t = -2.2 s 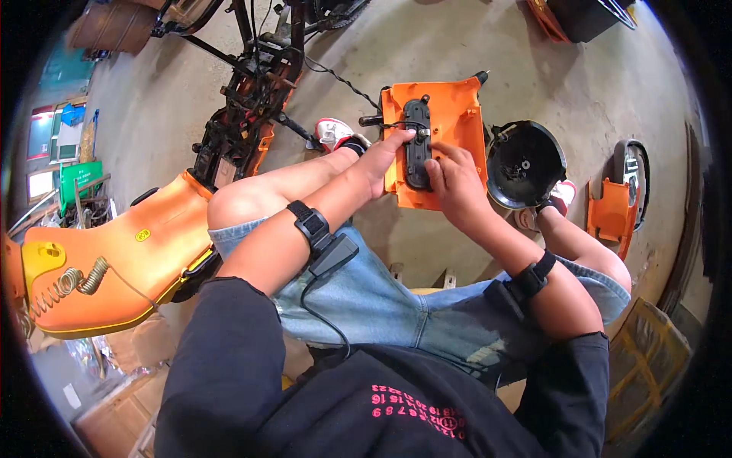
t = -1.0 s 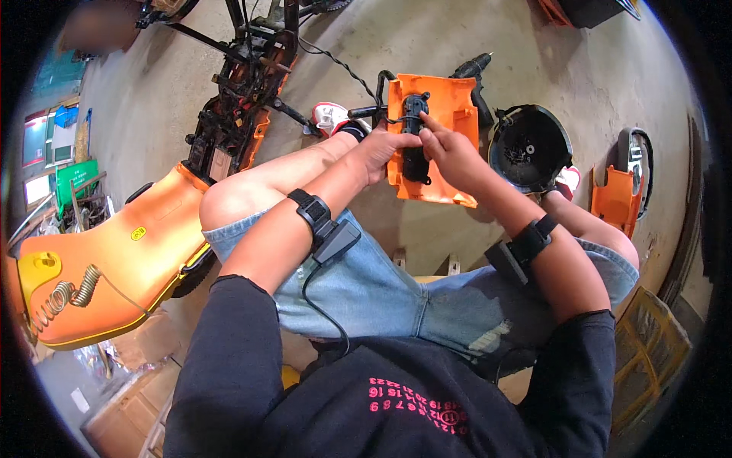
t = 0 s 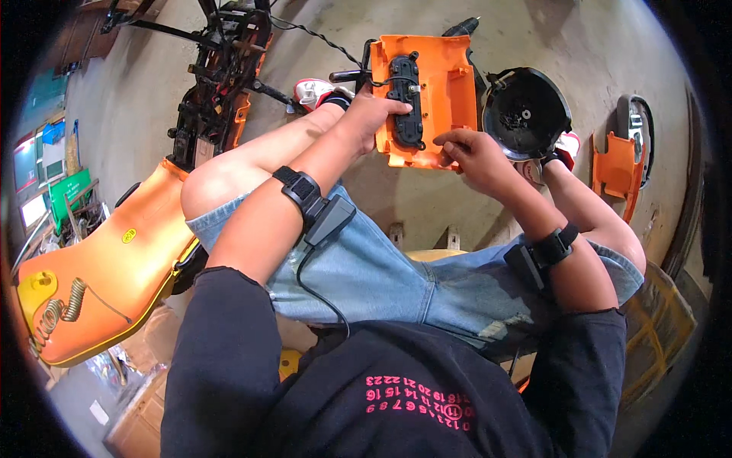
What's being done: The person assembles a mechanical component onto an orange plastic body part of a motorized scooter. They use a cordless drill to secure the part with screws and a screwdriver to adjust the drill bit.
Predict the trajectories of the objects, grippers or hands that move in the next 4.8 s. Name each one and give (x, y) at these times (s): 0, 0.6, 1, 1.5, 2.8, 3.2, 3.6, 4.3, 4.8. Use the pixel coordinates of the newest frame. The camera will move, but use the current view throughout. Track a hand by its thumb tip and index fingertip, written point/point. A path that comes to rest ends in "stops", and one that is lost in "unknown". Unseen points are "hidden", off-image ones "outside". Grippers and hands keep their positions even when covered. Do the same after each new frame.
orange plastic scooter body panel: (427, 101) (432, 97) (431, 105) (430, 98) (424, 99) (422, 100) (416, 97) stops
left hand: (408, 105)/(407, 91) (412, 106)/(412, 90) (415, 98)/(415, 92) (412, 97)/(416, 94) (391, 114)/(410, 105) (389, 113)/(401, 100) (382, 113)/(396, 101) (381, 108)/(400, 97) (384, 105)/(405, 94)
right hand: (446, 145)/(441, 144) (444, 144)/(443, 145) (472, 132)/(465, 129) (440, 160)/(434, 115) (424, 101)/(438, 99) (404, 96)/(416, 104) (398, 94)/(415, 102) (405, 86)/(427, 92) (430, 126)/(431, 128)

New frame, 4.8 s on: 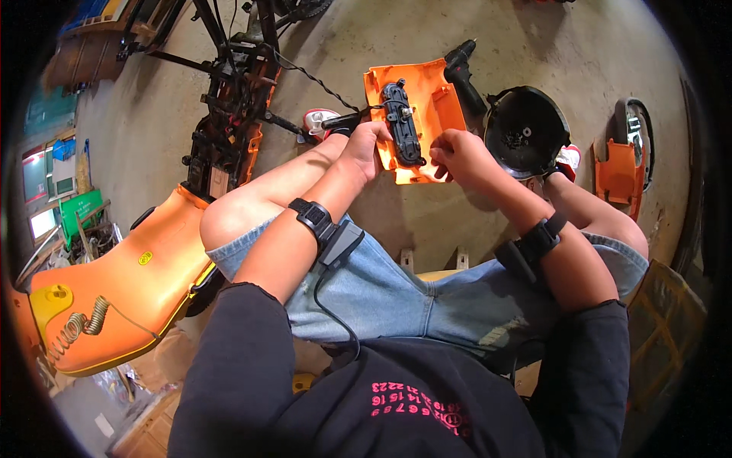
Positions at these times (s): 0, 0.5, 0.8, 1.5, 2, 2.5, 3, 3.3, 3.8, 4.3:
left hand: (390, 134)/(409, 123) (391, 129)/(408, 120) (394, 129)/(408, 121) (396, 126)/(410, 115) (395, 124)/(410, 112) (397, 122)/(404, 114) (399, 119)/(404, 109) (398, 124)/(403, 113) (400, 124)/(402, 115) (393, 131)/(397, 117)
right hand: (433, 152)/(435, 154) (433, 157)/(433, 156) (429, 155)/(430, 161) (428, 152)/(429, 160) (429, 151)/(430, 157) (428, 153)/(430, 152) (427, 151)/(435, 146) (422, 142)/(441, 159) (440, 158)/(436, 151) (418, 160)/(429, 167)

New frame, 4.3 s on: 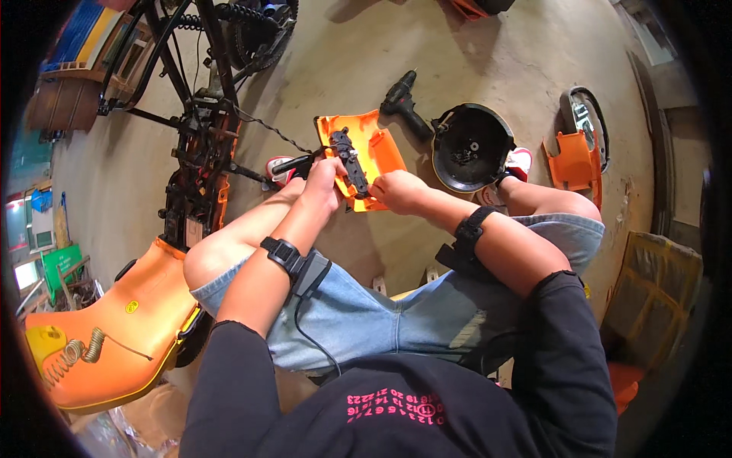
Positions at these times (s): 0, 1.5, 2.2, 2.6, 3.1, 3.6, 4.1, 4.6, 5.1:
orange plastic scooter body panel: (363, 158) (375, 163) (373, 170) (372, 169) (372, 170) (371, 171) (376, 161) (375, 168) (371, 171)
left hand: (345, 168)/(348, 154) (350, 173)/(353, 159) (345, 185)/(348, 156) (345, 185)/(348, 154) (348, 186)/(353, 157) (348, 185)/(354, 158) (348, 178)/(358, 152) stops
right hand: (370, 190)/(383, 196) (473, 131)/(478, 133) (478, 143)/(484, 139) (467, 141)/(470, 136) (464, 142)/(471, 138) (464, 138)/(463, 138) (447, 85)/(449, 87) (369, 121)/(370, 121) (368, 118)/(367, 120)

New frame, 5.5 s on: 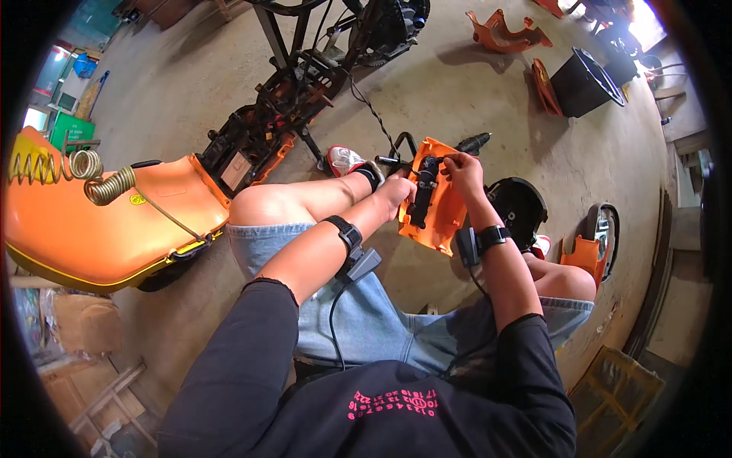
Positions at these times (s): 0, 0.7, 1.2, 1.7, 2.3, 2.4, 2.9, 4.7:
right hand: (445, 157)/(445, 156) (445, 159)/(447, 157) (440, 160)/(444, 161) (440, 156)/(448, 171) (444, 162)/(449, 160) (442, 162)/(448, 161) (440, 167)/(442, 169) (506, 214)/(505, 212)

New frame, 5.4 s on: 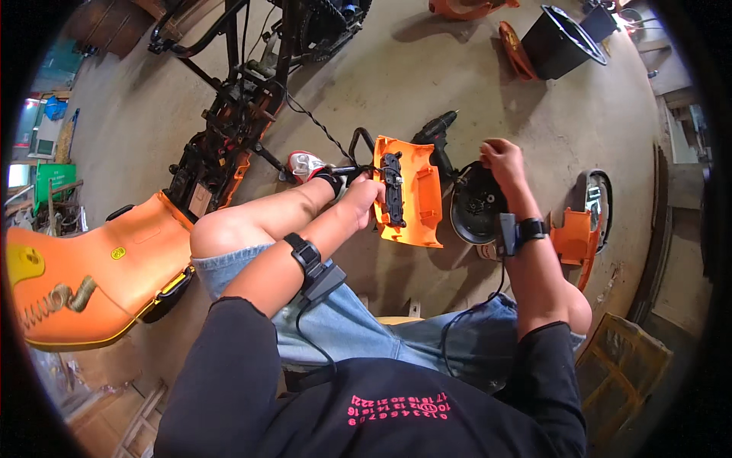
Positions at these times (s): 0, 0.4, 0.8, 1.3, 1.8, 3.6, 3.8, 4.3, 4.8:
left hand: (385, 195)/(395, 179) (383, 190)/(388, 176) (383, 189)/(390, 175) (381, 189)/(389, 176) (378, 187)/(386, 174) (377, 190)/(388, 174) (375, 192)/(386, 176) (377, 195)/(390, 178) (375, 209)/(385, 190)
right hand: (484, 148)/(483, 146) (396, 174)/(395, 166) (393, 173)/(392, 167) (391, 180)/(390, 173) (386, 178)/(391, 175) (386, 181)/(390, 178) (381, 178)/(387, 185) (462, 181)/(468, 174) (433, 160)/(446, 149)

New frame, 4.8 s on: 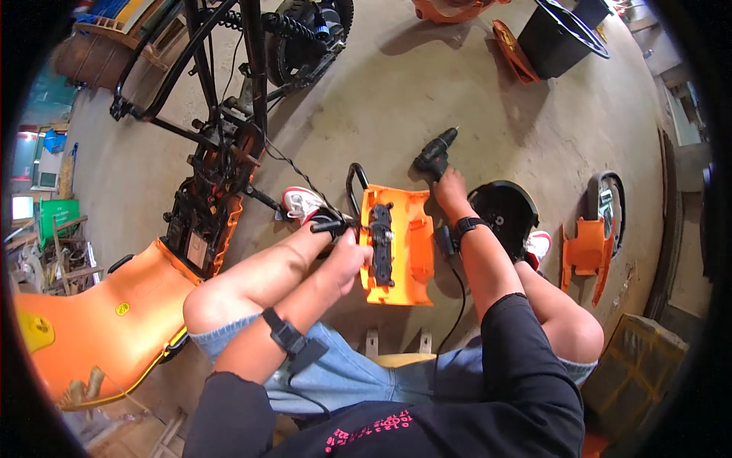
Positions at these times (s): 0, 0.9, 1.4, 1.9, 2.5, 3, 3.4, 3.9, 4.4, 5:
orange plastic scooter body panel: (398, 245) (406, 231) (406, 229) (401, 229) (401, 231) (401, 234) (401, 234) (400, 235) stops
black oblong wired light module: (382, 245) (390, 230) (388, 228) (384, 228) (385, 230) (386, 232) (385, 233) (384, 235) stops
black cordless drill: (435, 159) (517, 149) (462, 331) (462, 324) (456, 318) (454, 319) (453, 320) (452, 314) stops
left hand: (369, 257)/(379, 233) (378, 236)/(387, 224) (378, 226)/(392, 219) (375, 234)/(389, 214) (376, 237)/(389, 218) (376, 238)/(391, 219) (377, 239)/(391, 220) (376, 241)/(387, 219) stops
right hand: (433, 183)/(446, 169) (499, 167)/(489, 160) (465, 334)/(454, 305) (463, 331)/(451, 305) (458, 325)/(447, 303) (459, 328)/(447, 304) (456, 328)/(444, 307) (450, 320)/(443, 305) stops

